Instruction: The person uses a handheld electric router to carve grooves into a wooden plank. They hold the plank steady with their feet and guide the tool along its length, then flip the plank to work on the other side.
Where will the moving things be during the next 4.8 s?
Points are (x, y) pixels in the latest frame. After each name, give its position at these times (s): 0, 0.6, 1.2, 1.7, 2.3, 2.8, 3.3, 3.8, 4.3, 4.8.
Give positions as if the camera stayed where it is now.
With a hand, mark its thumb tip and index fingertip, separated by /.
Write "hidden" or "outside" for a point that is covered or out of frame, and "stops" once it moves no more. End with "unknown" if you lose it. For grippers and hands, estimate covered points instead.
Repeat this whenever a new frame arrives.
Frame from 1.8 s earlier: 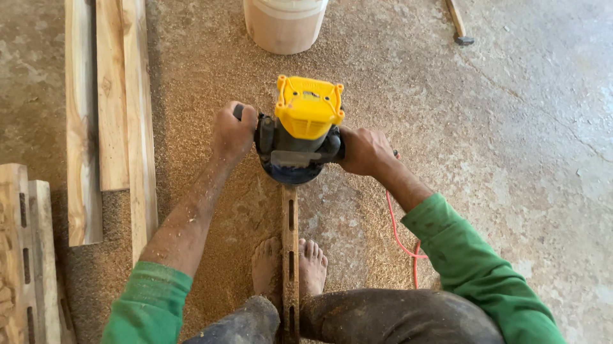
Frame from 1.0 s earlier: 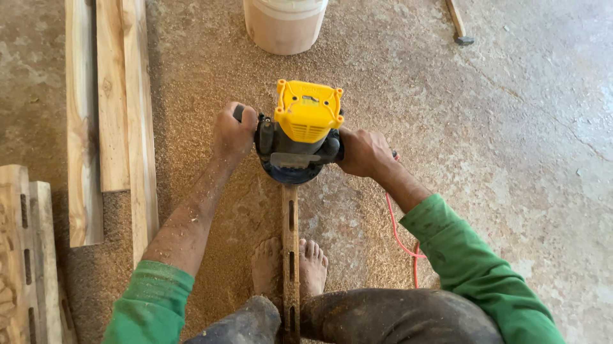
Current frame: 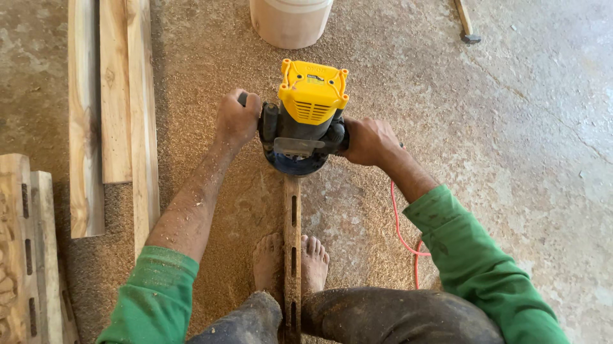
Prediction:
yellow and black electric router: (304, 118) (305, 137) (306, 164) (305, 178) (303, 152) (304, 131) (303, 144) (304, 180) (303, 133) (301, 131)
left hand: (258, 88)/(256, 101) (257, 99)/(256, 108) (254, 132)/(253, 139) (252, 149)/(253, 156) (253, 122)/(251, 128) (255, 105)/(255, 114) (252, 114)/(252, 123) (251, 155)/(250, 161) (255, 109)/(253, 121) (252, 107)/(252, 117)
right hand: (328, 148)/(340, 132) (337, 149)/(340, 141) (341, 178)/(343, 164) (341, 191)/(344, 176) (339, 167)/(343, 160) (328, 158)/(339, 143) (337, 160)/(339, 151) (341, 195)/(342, 181) (324, 169)/(341, 154) (325, 163)/(337, 147)

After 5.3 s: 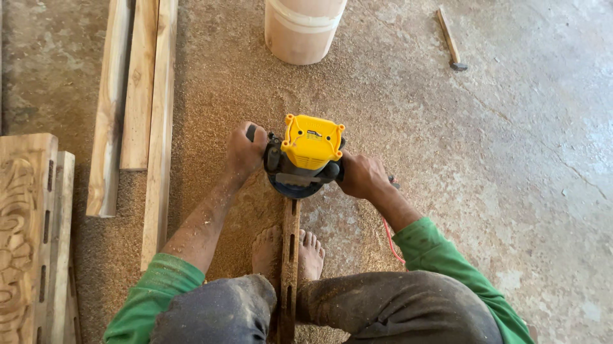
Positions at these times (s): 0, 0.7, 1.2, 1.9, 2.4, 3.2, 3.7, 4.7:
yellow and black electric router: (305, 157) (306, 125) (306, 152) (331, 110) (397, 157) (419, 175) (416, 170) (414, 171)
carved wooden plank with edge slots: (290, 248) (290, 248) (290, 248) (290, 248) (290, 248) (292, 226) (303, 164) (301, 152)
left hand: (261, 130)/(260, 137) (264, 94)/(263, 106) (260, 124)/(258, 131) (259, 91)/(257, 88) (230, 159)/(231, 158) (302, 238)/(285, 191) (290, 165)/(269, 151) (297, 217)/(279, 184)
right hand: (336, 172)/(338, 161) (331, 140)/(338, 131) (334, 166)/(341, 152) (340, 152)/(346, 143) (391, 176)/(374, 174) (410, 193)/(391, 186) (407, 184)/(387, 179) (406, 190)/(388, 187)

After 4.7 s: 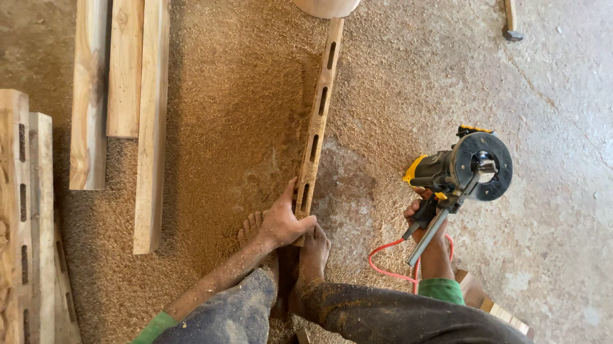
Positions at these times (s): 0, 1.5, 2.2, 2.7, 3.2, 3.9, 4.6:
yellow and black electric router: (455, 174) (414, 175) (436, 172) (443, 171) (443, 170) (447, 170) (449, 170)
carved wooden plank with edge slots: (318, 124) (255, 86) (250, 125) (274, 134) (274, 137) (276, 142) (279, 147)
left hand: (314, 221)/(295, 177) (217, 184)/(254, 189) (183, 172)/(194, 185) (221, 204)/(198, 197) (225, 207)/(201, 199) (252, 184)/(251, 175) (263, 195)/(262, 186)
right hand: (442, 196)/(419, 187) (427, 179)/(403, 173) (433, 192)/(413, 184) (435, 190)/(411, 185) (436, 189)/(412, 188) (436, 188)/(413, 187) (438, 193)/(415, 188)

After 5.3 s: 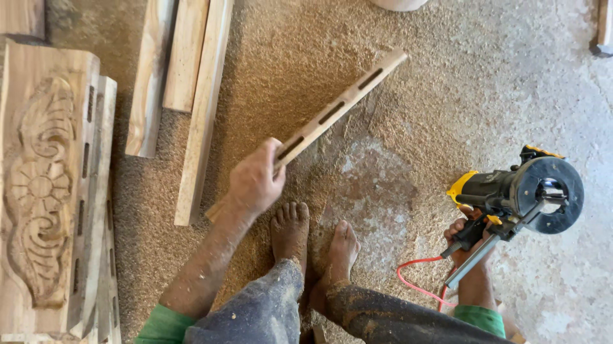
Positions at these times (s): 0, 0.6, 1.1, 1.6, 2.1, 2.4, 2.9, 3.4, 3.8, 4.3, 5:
yellow and black electric router: (510, 196) (492, 198) (491, 199) (535, 213) (526, 208) (524, 219) (530, 203) (538, 207) (551, 198) (525, 205) (525, 205)
carved wooden plank with edge slots: (311, 132) (240, 185) outside outside (19, 232) (80, 254) stops
left hand: (285, 165)/(277, 146) (245, 187)/(233, 169) outside unknown
right hand: (494, 215)/(466, 205) (361, 220)/(359, 217) (337, 220)/(336, 219) (491, 233)/(453, 223) (516, 242)/(485, 248) (513, 253)/(488, 263) (519, 237)/(503, 245) (521, 239)/(497, 245) (501, 257)/(484, 250) outside outside

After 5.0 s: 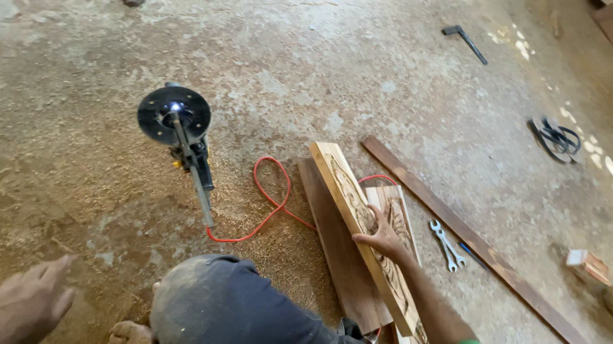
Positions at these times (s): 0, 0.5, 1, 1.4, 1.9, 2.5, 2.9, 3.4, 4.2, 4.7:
yellow and black electric router: (182, 134) (182, 134) (182, 134) (182, 134) (157, 125) (163, 126) (158, 127) (152, 138) (77, 275) (80, 302)
carved wooden plank without slots: (366, 234) (111, 178) outside outside outside (26, 256) (20, 258) outside stops
left hand: (85, 284)/(78, 247) (111, 202)/(134, 170) (22, 276)/(2, 267) (16, 237)/outside (49, 241)/outside (94, 257)/(46, 261) (91, 257)/(49, 259) (8, 328)/outside outside outside
right hand: (352, 238)/(367, 201) (211, 215)/(166, 145) (120, 109)/(116, 81) (207, 145)/(206, 144) (173, 164)/(168, 170) (178, 165)/(174, 169) (176, 160)/(165, 162) (166, 161)/(154, 165) (156, 234)/(150, 229) (144, 256)/(137, 246)

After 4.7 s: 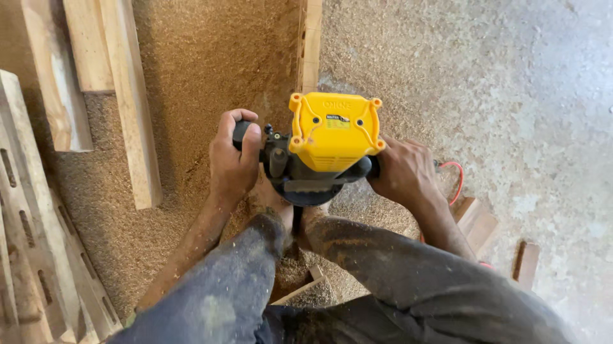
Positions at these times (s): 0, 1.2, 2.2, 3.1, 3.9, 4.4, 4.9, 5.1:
yellow and black electric router: (323, 153) (326, 154) (320, 154) (320, 162) (323, 165) (320, 174) (319, 178) (318, 170)
left hand: (254, 127)/(251, 118) (257, 121)/(257, 127) (253, 121)/(253, 127) (253, 127)/(253, 134) (256, 129)/(254, 130) (256, 136)/(255, 135) (255, 140)/(256, 138) (254, 130)/(255, 131)
right hand: (369, 165)/(374, 154) (345, 195)/(364, 163) (359, 182)/(365, 166) (359, 174)/(372, 167) (361, 167)/(376, 168) (360, 171)/(371, 170) (359, 173)/(369, 171) (359, 171)/(368, 166)

